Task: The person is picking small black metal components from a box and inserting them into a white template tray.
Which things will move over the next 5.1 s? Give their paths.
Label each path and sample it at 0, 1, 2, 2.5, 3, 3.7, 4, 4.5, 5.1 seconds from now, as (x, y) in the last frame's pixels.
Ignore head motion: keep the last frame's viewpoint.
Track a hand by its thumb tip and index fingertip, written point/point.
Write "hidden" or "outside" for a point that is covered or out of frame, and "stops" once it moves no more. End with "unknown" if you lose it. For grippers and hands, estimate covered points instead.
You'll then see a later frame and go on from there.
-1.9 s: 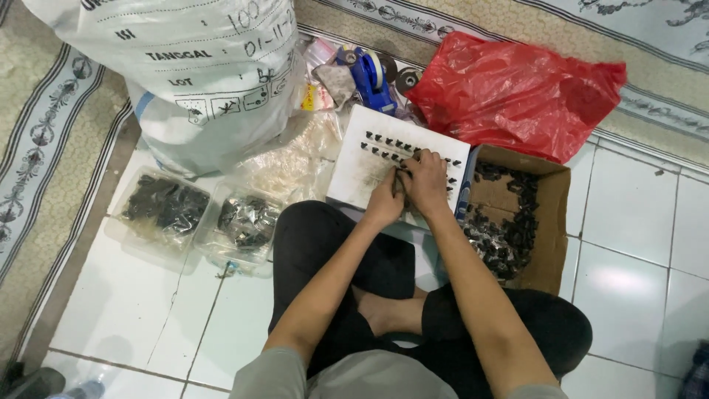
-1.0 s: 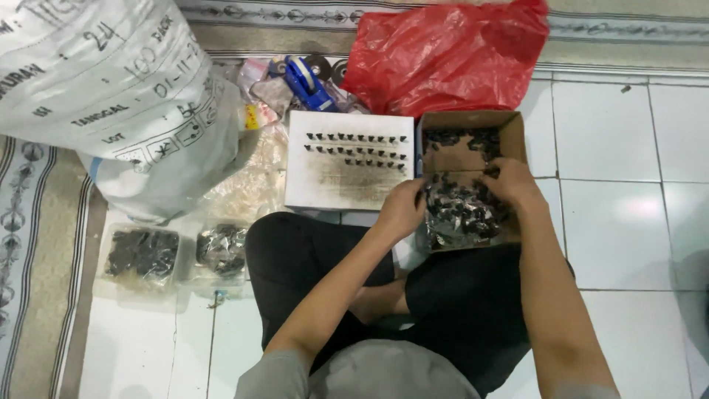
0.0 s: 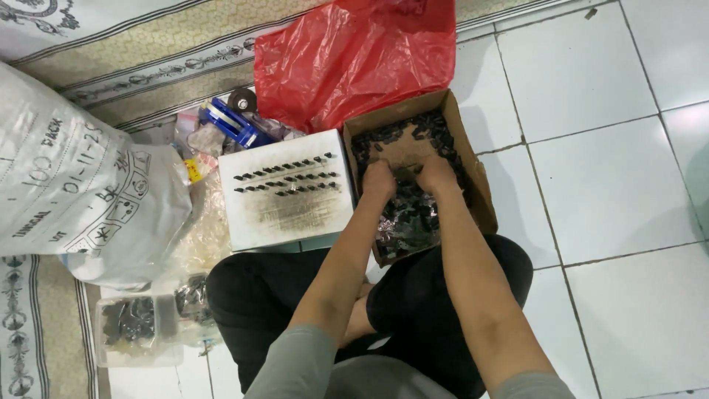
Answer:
small black metal clip: hidden hidden hidden (386, 179) (305, 264) (292, 282) (292, 281) (275, 265) (269, 190)
left hand: (394, 179)/(388, 176) (410, 174)/(411, 183) (415, 169)/(414, 185) (330, 236)/(331, 226) (296, 269)/(298, 257) (294, 282)/(295, 270) (295, 280)/(297, 270) (285, 255)/(288, 249) (275, 220)/(264, 197)
right hand: (415, 174)/(423, 171) (421, 167)/(421, 167) (441, 170)/(436, 179) (395, 181)/(399, 184) (313, 260)/(312, 258) (301, 280)/(298, 280) (300, 281)/(297, 279) (268, 267)/(262, 266) (277, 189)/(277, 185)

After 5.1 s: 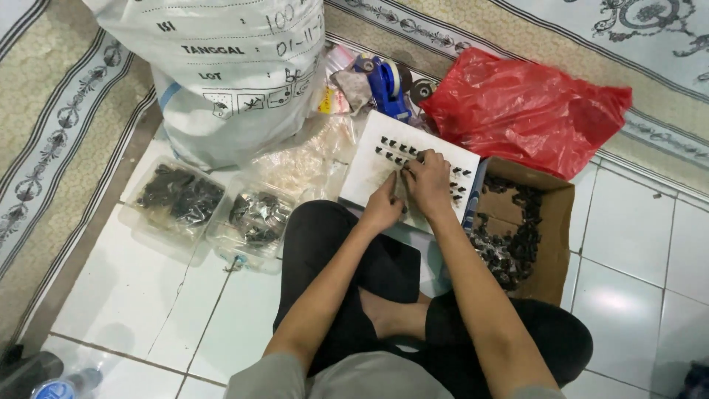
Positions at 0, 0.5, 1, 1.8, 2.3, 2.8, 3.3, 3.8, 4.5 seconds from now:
left hand: (402, 199)/(395, 172) (401, 196)/(395, 170) (399, 198)/(390, 171) (491, 227)/(489, 235) (478, 218)/(473, 224) (478, 228)/(473, 232) (488, 228)/(488, 230) (486, 228)/(481, 234) (491, 227)/(492, 218)
right hand: (405, 172)/(409, 170) (403, 176)/(405, 174) (413, 178)/(415, 168) (503, 238)/(504, 234) (508, 236)/(505, 234) (493, 239)/(491, 237) (494, 232)/(490, 233) (500, 232)/(495, 240) (517, 223)/(516, 220)

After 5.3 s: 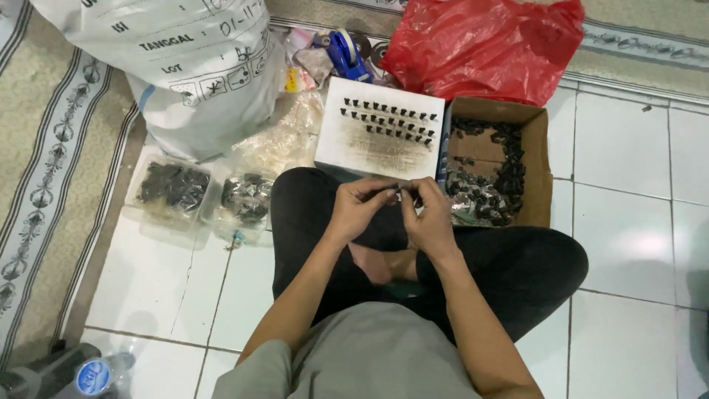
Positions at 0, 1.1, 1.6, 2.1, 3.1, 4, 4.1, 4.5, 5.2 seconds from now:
small black metal clip: (399, 188) (366, 198) (366, 128) (355, 128) stops
left hand: (397, 192)/(399, 181) (367, 193)/(367, 196) (349, 152)/(347, 134) (351, 147)/(349, 129) (352, 143)/(346, 126) (468, 152)/(467, 143) (469, 146)/(468, 140) (464, 141)/(466, 137) (479, 146)/(480, 144)
right hand: (404, 190)/(402, 190) (368, 201)/(365, 197) (367, 129)/(369, 125) (361, 131)/(362, 127) (396, 120)/(398, 113) (490, 170)/(495, 168) (491, 170)/(497, 167) (474, 171)/(476, 169) (484, 173)/(481, 178)

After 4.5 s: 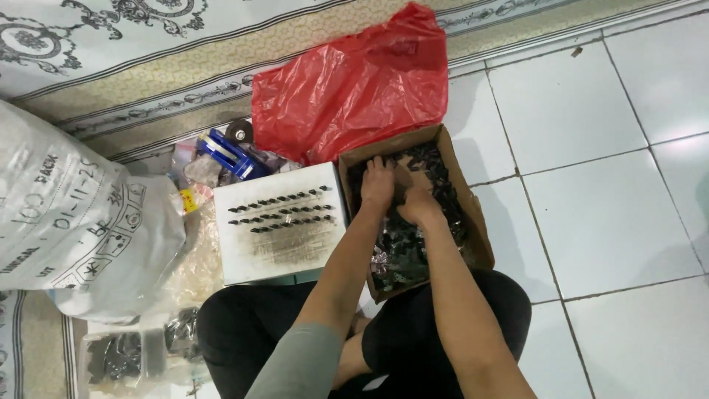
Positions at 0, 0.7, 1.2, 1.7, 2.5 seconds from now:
left hand: (385, 173)/(387, 167) (398, 175)/(401, 171) (408, 169)/(411, 162) (414, 189)/(416, 180) (414, 190)/(417, 194)
right hand: (398, 208)/(406, 199) (411, 204)/(415, 206) (426, 193)/(425, 199) (418, 185)/(423, 186) (425, 188)/(426, 188)

